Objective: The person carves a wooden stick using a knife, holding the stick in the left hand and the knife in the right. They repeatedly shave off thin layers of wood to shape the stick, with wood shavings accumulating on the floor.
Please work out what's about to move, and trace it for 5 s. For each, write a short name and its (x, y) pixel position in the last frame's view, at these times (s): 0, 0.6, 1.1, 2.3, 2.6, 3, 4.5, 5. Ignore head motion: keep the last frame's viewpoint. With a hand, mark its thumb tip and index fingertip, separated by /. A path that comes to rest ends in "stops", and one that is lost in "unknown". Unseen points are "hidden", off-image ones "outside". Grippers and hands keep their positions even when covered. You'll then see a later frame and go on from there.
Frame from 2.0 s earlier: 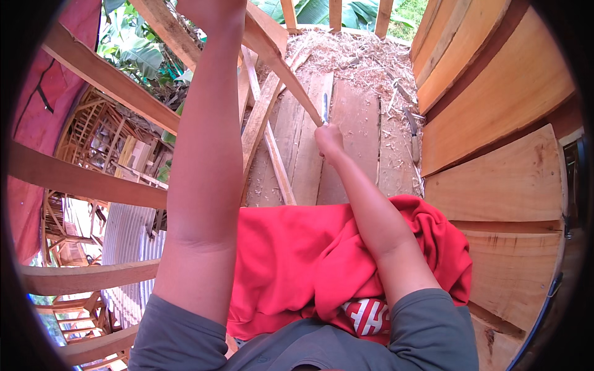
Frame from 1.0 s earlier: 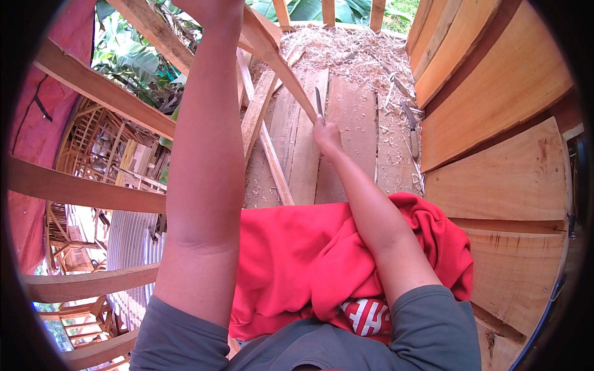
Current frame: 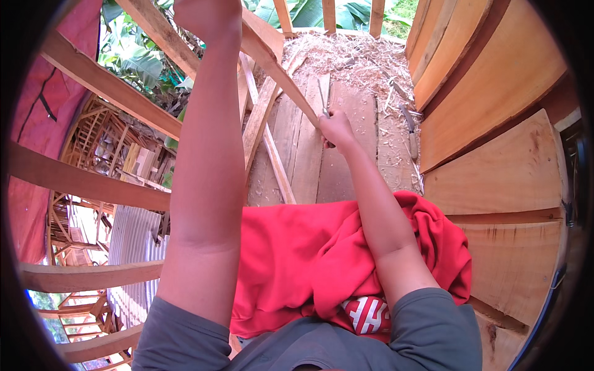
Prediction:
long carved wooden stick: (275, 70) (268, 68) (281, 62) (319, 53) (323, 59) (310, 62) (237, 90) (211, 112)
thin-bladed carving knife: (324, 105) (320, 126) (322, 115) (324, 78) (326, 81) (320, 83) (283, 89) (279, 106)
left hand: outside outside outside outside outside outside (126, 65)/(188, 41) (112, 127)/(146, 102)
right hand: (322, 108)/(322, 119) (316, 125)/(312, 133) (319, 116)/(317, 132) (332, 99)/(323, 110) (332, 100)/(325, 113) (331, 97)/(325, 113) (307, 106)/(304, 125) (298, 114)/(301, 130)

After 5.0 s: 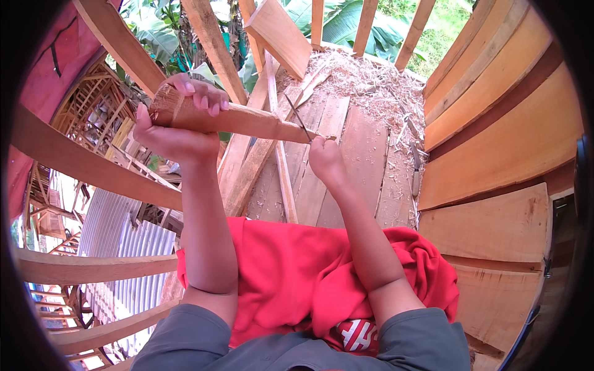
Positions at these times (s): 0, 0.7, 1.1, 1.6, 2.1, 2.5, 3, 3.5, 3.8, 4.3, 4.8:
long carved wooden stick: (255, 122) (241, 127) (231, 131) (228, 127) (228, 123) (221, 123) (232, 121) (230, 122) (225, 120) (213, 127) (207, 127)
thin-bladed carving knife: (301, 123) (305, 128) (292, 125) (322, 134) (319, 132) (312, 129) (321, 128) (316, 127) (303, 131) (307, 144) (308, 139)
left hand: (134, 109)/(183, 91) (129, 123)/(183, 114) (131, 128)/(181, 121) (131, 119)/(186, 121) (133, 112)/(187, 113) (137, 114)/(180, 121) (144, 110)/(192, 120) (148, 109)/(191, 120) (142, 109)/(179, 116) (124, 109)/(169, 106) (123, 107)/(160, 102)
right hand: (319, 136)/(316, 151) (324, 139)/(324, 154) (313, 140)/(314, 155) (334, 145)/(330, 162) (325, 146)/(321, 163) (326, 139)/(323, 159) (334, 142)/(330, 158) (329, 136)/(323, 153) (315, 139)/(309, 159) (312, 146)/(313, 151) (312, 150)/(313, 158)

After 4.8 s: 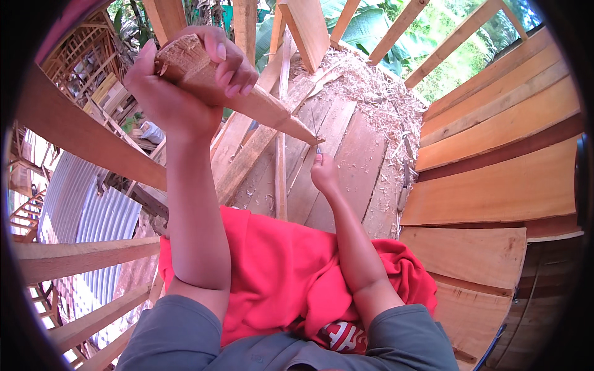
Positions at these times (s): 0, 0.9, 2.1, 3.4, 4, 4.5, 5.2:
long carved wooden stick: (265, 108) (266, 110) (265, 111) (262, 118) (270, 110) (275, 107) (251, 117)
thin-bladed carving knife: (316, 137) (319, 137) (322, 145) (342, 126) (322, 133) (322, 144) (470, 85)
left hand: (149, 46)/(208, 55) (152, 46)/(210, 70) (151, 48)/(215, 80) (171, 44)/(242, 88) (158, 44)/(222, 78) (160, 40)/(223, 74) (162, 51)/(225, 86)
right hand: (318, 149)/(316, 156) (321, 154)/(318, 163) (322, 154)/(320, 166) (353, 140)/(358, 139) (322, 143)/(322, 161) (324, 142)/(325, 161) (444, 94)/(439, 114)

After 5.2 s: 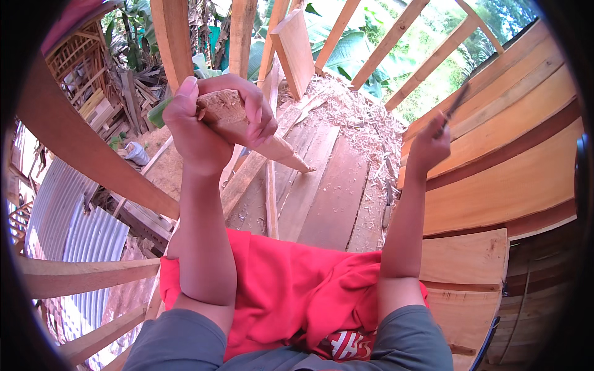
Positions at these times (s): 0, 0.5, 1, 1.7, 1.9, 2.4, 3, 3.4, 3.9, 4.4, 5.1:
long carved wooden stick: (269, 147) (267, 150) (288, 143) (346, 153) (340, 150) (331, 152) (298, 143) (294, 143) (303, 145) (299, 145) (288, 144)
thin-bladed carving knife: (452, 109) (369, 126) (303, 150) (314, 165) (299, 156) (311, 166) (311, 159) (311, 160) (310, 159) (310, 163) (402, 155)
left hand: (188, 76)/(246, 117) (187, 76)/(248, 117) (182, 73)/(254, 93) (236, 86)/(306, 134) (235, 93)/(299, 146) (218, 84)/(282, 142) (181, 79)/(236, 114) (178, 81)/(233, 112) (189, 83)/(250, 124) (183, 82)/(240, 124) (173, 83)/(226, 117)
right hand: (428, 119)/(423, 137) (372, 150)/(371, 155) (317, 166)/(311, 186) (320, 169)/(312, 184) (318, 167)/(310, 183) (323, 174)/(320, 187) (320, 169)/(316, 179) (312, 168)/(313, 185) (312, 168)/(313, 189) (312, 168)/(319, 187) (391, 162)/(390, 174)

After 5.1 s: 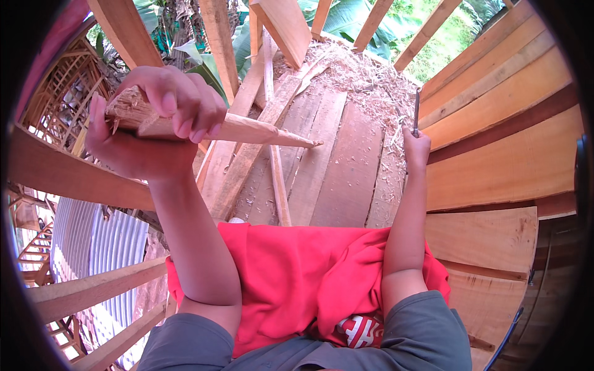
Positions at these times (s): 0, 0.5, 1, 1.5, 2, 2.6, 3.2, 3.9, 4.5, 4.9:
long carved wooden stick: (245, 129) (245, 125) (234, 115) (231, 115) (235, 119) (244, 120) (247, 124) (233, 163) (234, 159) (267, 137)
thin-bladed carving knife: (416, 117) (346, 109) (302, 128) (298, 119) (303, 130) (330, 122) (315, 133) (315, 139) (317, 144) (401, 108)
left hand: (94, 101)/(156, 117) (87, 107)/(157, 89) (92, 101)/(147, 71) (96, 93)/(149, 68) (97, 95)/(158, 69) (98, 89)/(171, 73) (99, 96)/(166, 88) (102, 90)/(217, 116) (119, 89)/(236, 111) (103, 94)/(178, 115)
right hand: (405, 126)/(405, 139) (356, 126)/(351, 129) (311, 148)/(315, 153) (309, 144)/(313, 151) (313, 147)/(318, 152) (333, 143)/(336, 145) (322, 150)/(320, 154) (321, 139)/(322, 154) (321, 138)/(325, 155) (396, 119)/(399, 138)

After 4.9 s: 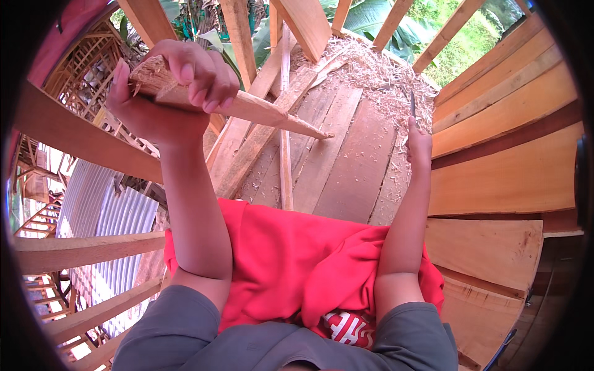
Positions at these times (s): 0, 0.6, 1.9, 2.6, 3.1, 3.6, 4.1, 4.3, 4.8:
long carved wooden stick: (255, 109) (262, 110) (257, 106) (240, 97) (269, 103) (261, 107) (258, 121) (279, 120) (304, 107)
thin-bladed carving knife: (413, 108) (401, 117) (325, 125) (308, 119) (325, 122) (303, 104) (308, 112) (323, 127) (343, 125)
left hand: (121, 65)/(179, 85) (117, 66)/(174, 82) (109, 74)/(179, 80) (113, 64)/(166, 55) (119, 71)/(191, 58) (114, 76)/(184, 58) (131, 96)/(219, 90) (126, 101)/(219, 96) (129, 92)/(223, 87)
right hand: (407, 118)/(409, 137) (404, 127)/(402, 138) (327, 133)/(327, 150) (316, 132)/(317, 146) (328, 135)/(327, 149) (315, 128)/(315, 143) (327, 132)/(325, 145) (333, 139)/(333, 153) (353, 137)/(345, 157)

